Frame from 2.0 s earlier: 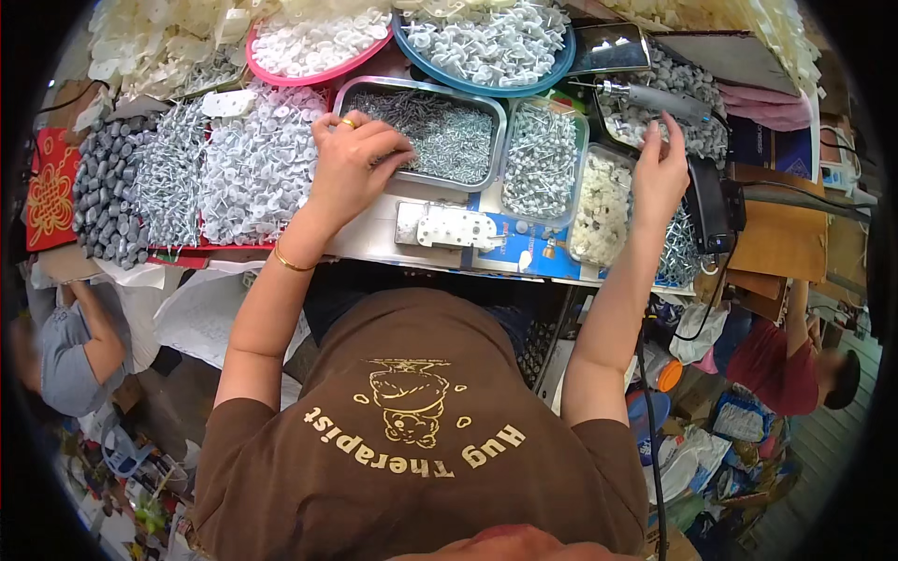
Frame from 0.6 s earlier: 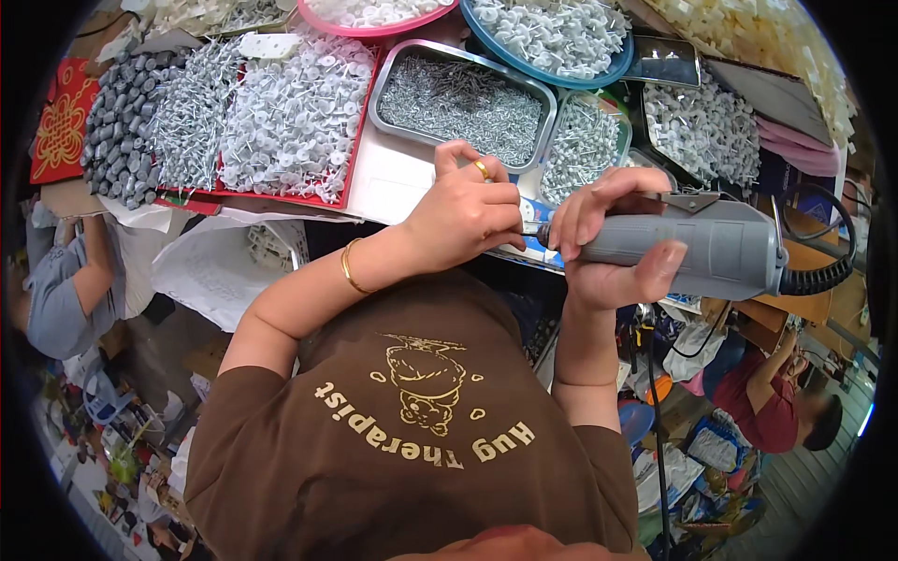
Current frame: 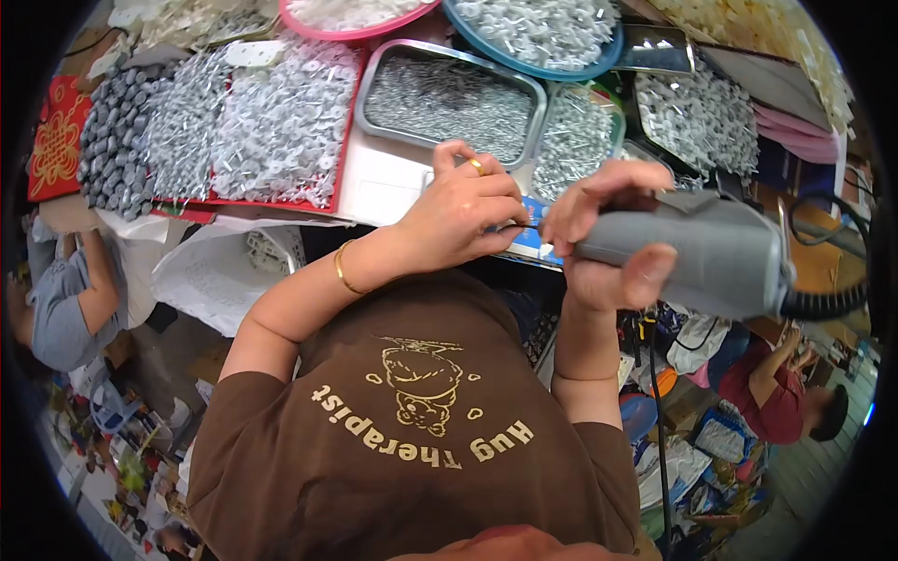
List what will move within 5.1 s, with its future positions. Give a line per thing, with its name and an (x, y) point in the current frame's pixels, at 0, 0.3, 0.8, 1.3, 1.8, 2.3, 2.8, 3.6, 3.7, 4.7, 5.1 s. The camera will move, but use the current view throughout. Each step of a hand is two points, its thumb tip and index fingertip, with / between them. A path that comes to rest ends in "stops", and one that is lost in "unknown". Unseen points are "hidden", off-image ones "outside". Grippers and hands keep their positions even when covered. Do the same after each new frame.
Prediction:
gray electric screwdriver: (676, 255) (671, 233) (678, 273) (648, 259) (672, 277) (639, 220) (575, 193) (611, 216) (606, 216) (713, 123) (713, 123)
white plastic gearbox assembly: hidden hidden hidden (507, 217) (506, 214) (480, 204) (458, 204) (473, 202) (472, 202) (233, 253) hidden
left hand: (519, 238)/(518, 227) (498, 233)/(503, 225) (500, 242)/(521, 222) (502, 229)/(517, 202) (504, 229)/(513, 194) (458, 227)/(453, 187) (463, 224)/(449, 189) (467, 227)/(464, 190) (469, 227)/(465, 190) (202, 244)/(215, 216) (219, 81)/(236, 48)
right hand: (668, 256)/(592, 171) (646, 240)/(574, 161) (669, 278)/(600, 183) (629, 258)/(577, 190) (651, 264)/(579, 187) (600, 212)/(541, 161) (512, 223)/(470, 161) (557, 259)/(517, 187) (554, 252)/(514, 189) (675, 172)/(683, 162) (647, 186)/(653, 183)

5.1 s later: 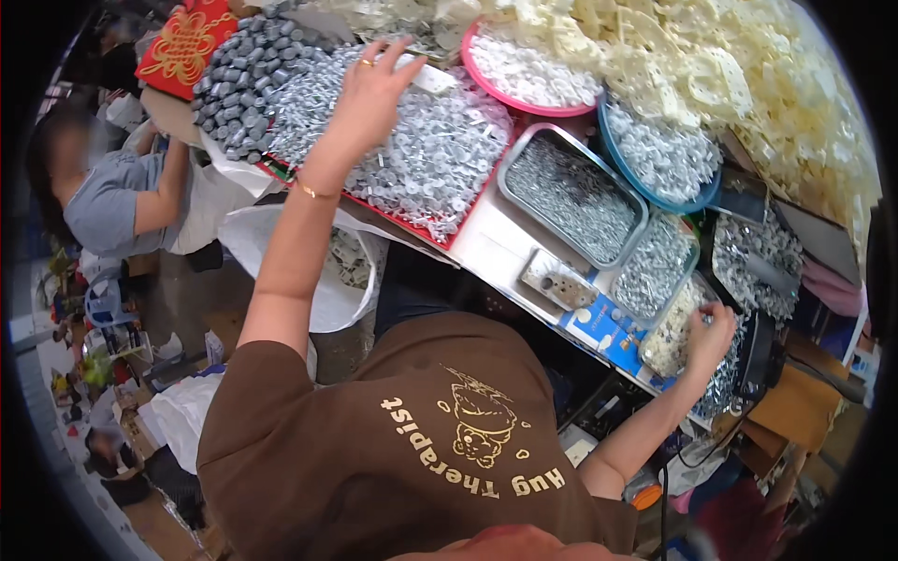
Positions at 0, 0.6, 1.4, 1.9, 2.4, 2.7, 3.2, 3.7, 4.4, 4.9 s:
white plastic gearbox base: (425, 76) (548, 249) (576, 291) stops
thin metal axle: hidden (667, 283) (613, 301) hidden hidden hidden hidden (572, 312) stops
left hand: (385, 82)/(411, 60) (519, 250)/(530, 243) (550, 299)/(562, 288) (552, 303)/(563, 291) (551, 299)/(559, 288) (555, 304)/(557, 290) (557, 301)/(554, 290) (503, 200)/(503, 189) (547, 249)/(547, 236) (564, 284)/(564, 275)
right hand: (699, 312)/(705, 310) (680, 282)/(686, 263) (617, 303)/(613, 282) (604, 314)/(601, 292) (602, 308)/(599, 292) (597, 308)/(597, 301) (627, 294)/(640, 282) (664, 297)/(669, 297) (590, 290)/(592, 290) (585, 291)/(594, 282)

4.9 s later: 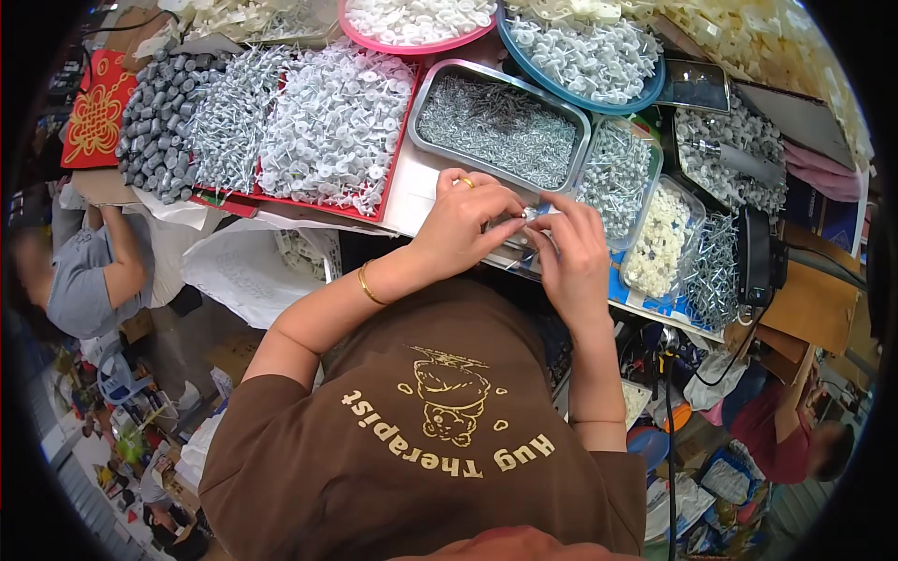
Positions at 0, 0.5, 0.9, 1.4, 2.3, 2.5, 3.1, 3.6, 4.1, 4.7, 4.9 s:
small white gear on a shaft: hidden hidden (609, 107) (524, 160) hidden hidden hidden hidden hidden hidden hidden
small white plastic gear: hidden hidden (385, 22) (495, 167) hidden hidden hidden hidden hidden hidden hidden
left hand: (516, 225)/(513, 215) (495, 184)/(495, 177) (398, 22)/(393, 12) (484, 161)/(491, 143) (511, 227)/(507, 217) (518, 229)/(511, 219) (305, 19)/(299, 17) (305, 21)/(296, 17) (300, 9)/(290, 11) (491, 165)/(488, 157) (499, 184)/(499, 172)
right hand: (540, 227)/(547, 216) (606, 84)/(616, 82) (617, 110)/(613, 96) (543, 165)/(546, 160) (531, 131)/(544, 133) (529, 125)/(544, 128) (545, 156)/(551, 150) (572, 168)/(577, 163) (584, 183)/(586, 178) (525, 172)/(518, 158) (527, 181)/(531, 168)

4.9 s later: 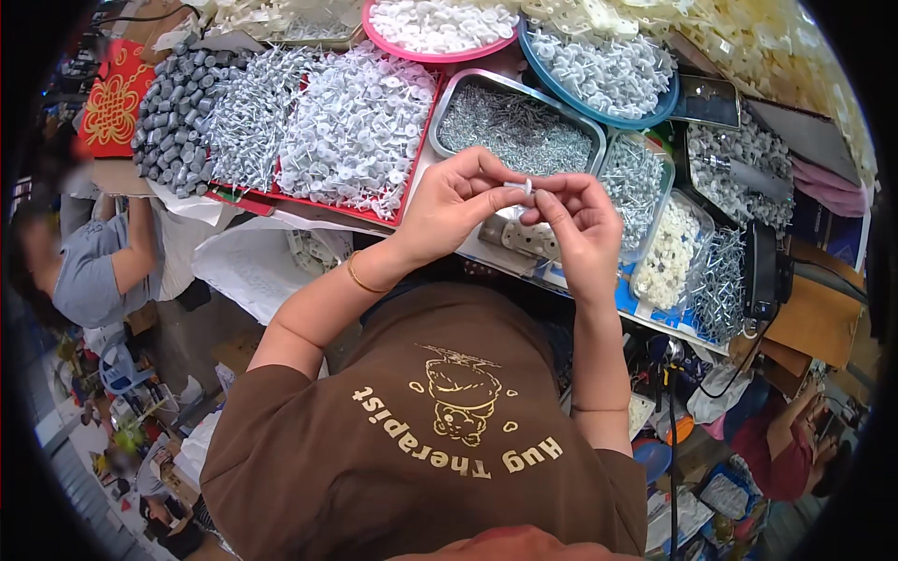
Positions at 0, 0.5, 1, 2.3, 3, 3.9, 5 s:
white plastic gearbox base: (532, 238) (523, 243) (508, 230) (532, 237) (532, 237) (532, 237) (542, 238)
white gear with metal pin: hidden hidden hidden (424, 128) (511, 223) hidden hidden
left hand: (517, 193)/(517, 182) (506, 259)/(511, 249) (487, 219)/(488, 207) (414, 142)/(412, 122) (494, 227)/(505, 218) (316, 117)/(307, 102) (557, 259)/(566, 229)
right hand: (543, 192)/(548, 179) (535, 241)/(528, 219) (542, 242)/(537, 218) (632, 211)/(624, 205) (536, 245)/(543, 238) (614, 44)/(628, 25) (664, 204)/(646, 184)

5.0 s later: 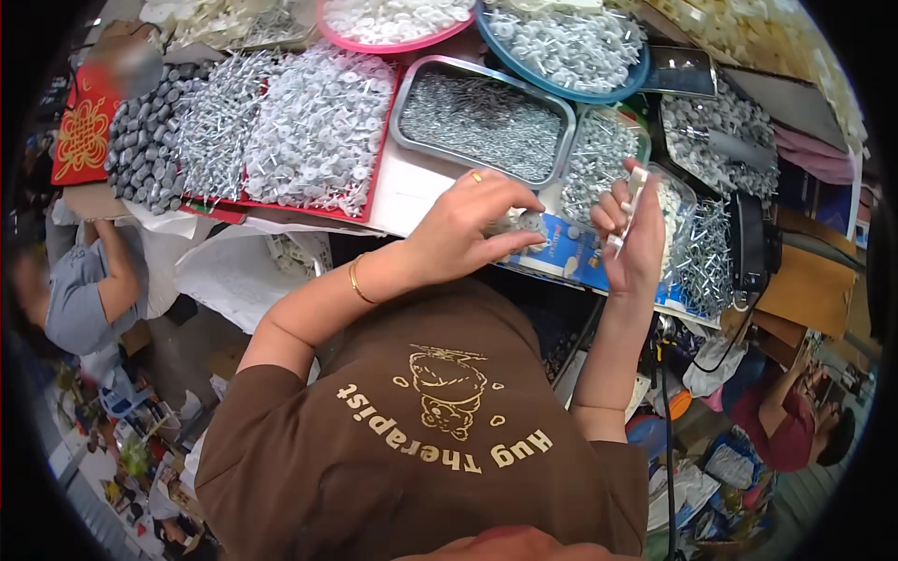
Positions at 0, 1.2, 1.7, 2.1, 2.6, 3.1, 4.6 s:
white perforated gearbox cover: (627, 210) (513, 218) (506, 216) (512, 221) stops
left hand: (531, 243)/(538, 212) (476, 228)/(470, 220) (468, 231)/(463, 220) (492, 242)/(498, 196) (493, 243)/(509, 200) (493, 250)/(505, 202) (488, 242)/(498, 208)
right hand: (641, 180)/(621, 160) (515, 235)/(531, 203) (505, 237)/(515, 204) (523, 244)/(531, 206) (528, 245)/(536, 212) (528, 246)/(534, 211) (502, 275)/(520, 258)

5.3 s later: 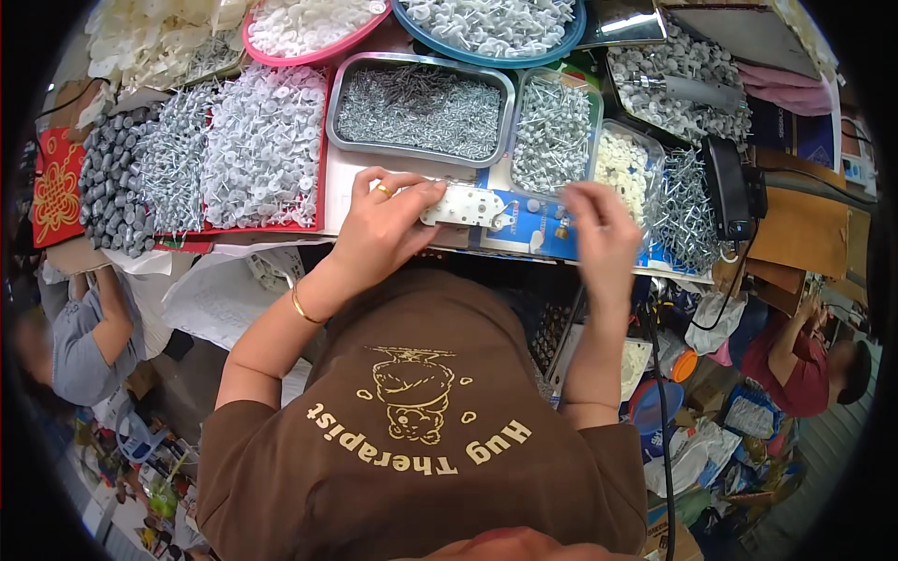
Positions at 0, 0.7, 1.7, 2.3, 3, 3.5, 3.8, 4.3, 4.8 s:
left hand: (438, 227)/(439, 192) (413, 158)/(401, 133) (394, 120)/(386, 121) (428, 197)/(416, 200) (409, 131)/(399, 133) (416, 176)/(410, 175) (430, 222)/(421, 219) (473, 235)/(462, 224) (464, 228)/(462, 216)
right hand: (565, 197)/(565, 195) (590, 205)/(602, 184) (512, 205)/(518, 195) (490, 126)/(501, 123) (485, 136)/(491, 130) (487, 136)/(496, 131) (498, 176)/(505, 172) (546, 129)/(540, 127) (685, 68)/(717, 76)

